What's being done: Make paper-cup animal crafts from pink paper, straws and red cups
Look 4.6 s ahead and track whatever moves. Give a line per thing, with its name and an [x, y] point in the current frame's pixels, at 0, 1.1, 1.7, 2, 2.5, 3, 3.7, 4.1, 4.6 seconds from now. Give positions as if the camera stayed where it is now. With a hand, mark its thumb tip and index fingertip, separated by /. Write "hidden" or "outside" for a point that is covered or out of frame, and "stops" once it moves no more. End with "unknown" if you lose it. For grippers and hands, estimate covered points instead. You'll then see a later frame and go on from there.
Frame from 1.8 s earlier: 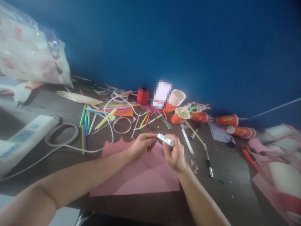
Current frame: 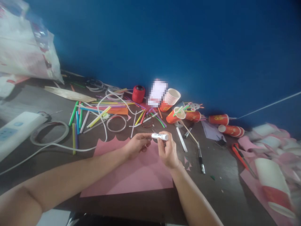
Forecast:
white glue stick: [160, 136] [164, 136] [150, 146] [150, 145] [150, 145] [158, 146] [149, 173] stops
red cup animal with pink face and green straw arms: [175, 116] [175, 116] [175, 116] [175, 116] [175, 116] [175, 116] [191, 156] [181, 120] [174, 115]
small pink paper cutout: [150, 136] [151, 134] [151, 131] [151, 131] [152, 132] [150, 126] [153, 135] stops
left hand: [153, 142]/[158, 137] [152, 133]/[154, 135] [150, 132]/[152, 134] [150, 132]/[152, 132] [151, 133]/[152, 133] [151, 129]/[152, 129] [153, 137]/[156, 139] stops
right hand: [160, 139]/[160, 135] [163, 139]/[164, 133] [150, 150]/[149, 144] [151, 149]/[149, 143] [149, 149]/[146, 142] [158, 149]/[155, 143] [202, 160]/[201, 162] [185, 125]/[184, 126] [175, 119]/[174, 117]

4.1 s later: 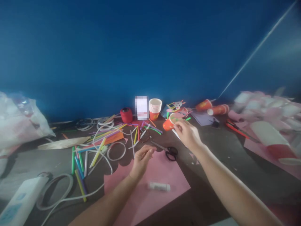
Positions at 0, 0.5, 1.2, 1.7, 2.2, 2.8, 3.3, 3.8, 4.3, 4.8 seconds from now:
red cup animal with pink face and green straw arms: [172, 122] [165, 120] [162, 121] [161, 119] [163, 119] stops
large pink paper sheet with scalloped edge: [146, 187] [146, 187] [146, 187] [146, 187] [146, 187] [150, 173] [148, 170] [149, 169] stops
small pink paper cutout: [154, 149] [155, 148] [161, 147] [162, 123] [162, 118] [164, 119] [165, 120] hidden hidden hidden
left hand: [153, 150]/[157, 151] [153, 149]/[157, 150] [160, 148]/[163, 149] [163, 128]/[166, 127] [165, 119]/[165, 119] [166, 120]/[166, 120] [166, 123]/[164, 122] stops
right hand: [176, 127]/[176, 127] [167, 125]/[164, 123] [168, 123]/[164, 124] [165, 123]/[162, 124] [168, 122]/[167, 118] [167, 120]/[167, 122] stops

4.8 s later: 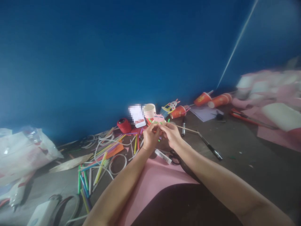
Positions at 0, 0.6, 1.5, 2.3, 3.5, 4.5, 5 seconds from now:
red cup animal with pink face and green straw arms: [159, 124] [159, 124] [163, 121] stops
large pink paper sheet with scalloped edge: [153, 177] [151, 173] [156, 162] [168, 153] [167, 154] [168, 155] [168, 157]
left hand: [160, 127]/[160, 128] [161, 126]/[160, 127] [167, 125]/[166, 123] [167, 120]/[169, 120] [167, 119]/[168, 120] [166, 122]/[167, 121] [165, 124]/[167, 122]
right hand: [160, 125]/[163, 128] [160, 125]/[159, 126] [172, 119]/[172, 121] [172, 119]/[172, 120] [170, 119]/[169, 118] stops

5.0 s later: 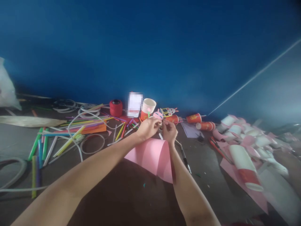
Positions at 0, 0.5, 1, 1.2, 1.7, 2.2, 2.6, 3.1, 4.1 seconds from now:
white glue stick: [141, 151] [141, 151] [141, 151] [141, 151] [141, 151] [141, 151] [139, 144] [139, 149] [141, 151]
large pink paper sheet with scalloped edge: [151, 156] [146, 163] [135, 183] [127, 188] [125, 184] [120, 187] [123, 180] stops
left hand: [160, 125]/[162, 124] [150, 146]/[149, 147] [139, 171]/[144, 164] [129, 184]/[137, 169] [116, 207]/[127, 174] [114, 202]/[127, 169] [114, 201]/[126, 169] [105, 206]/[116, 173] [104, 203]/[113, 185]
right hand: [164, 123]/[165, 120] [174, 125]/[169, 123] [182, 126]/[176, 125] [186, 126]/[180, 127] [188, 126]/[178, 130] [124, 200]/[123, 187] [140, 158]/[142, 145] [139, 161]/[140, 151] [139, 163]/[144, 147]

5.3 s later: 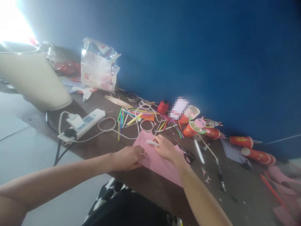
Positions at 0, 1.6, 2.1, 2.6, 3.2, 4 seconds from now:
white glue stick: [152, 143] [164, 150] [167, 147] [169, 145] stops
red cup animal with pink face and green straw arms: [192, 129] [192, 129] [192, 129] [189, 130] [184, 133] [181, 131]
left hand: [142, 167]/[145, 161] [142, 157]/[144, 152] [180, 152]/[178, 150] [187, 140]/[187, 137] [189, 134]/[189, 124] [188, 135]/[187, 126]
right hand: [156, 144]/[155, 144] [164, 153]/[165, 143] [190, 146]/[196, 140] unknown

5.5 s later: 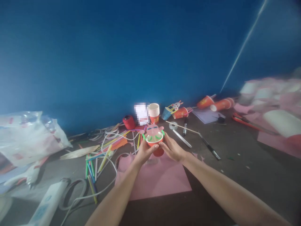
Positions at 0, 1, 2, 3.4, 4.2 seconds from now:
red cup animal with pink face and green straw arms: [155, 142] [156, 144] [154, 144] [160, 146] [161, 146]
left hand: [158, 144]/[155, 133] [158, 145]/[155, 134] [154, 143]/[153, 135] [166, 155]/[160, 139] [167, 154]/[160, 139]
right hand: [160, 143]/[157, 131] [164, 133]/[164, 136] [164, 135]/[164, 135] [160, 139]/[160, 139] [161, 139]/[160, 133]

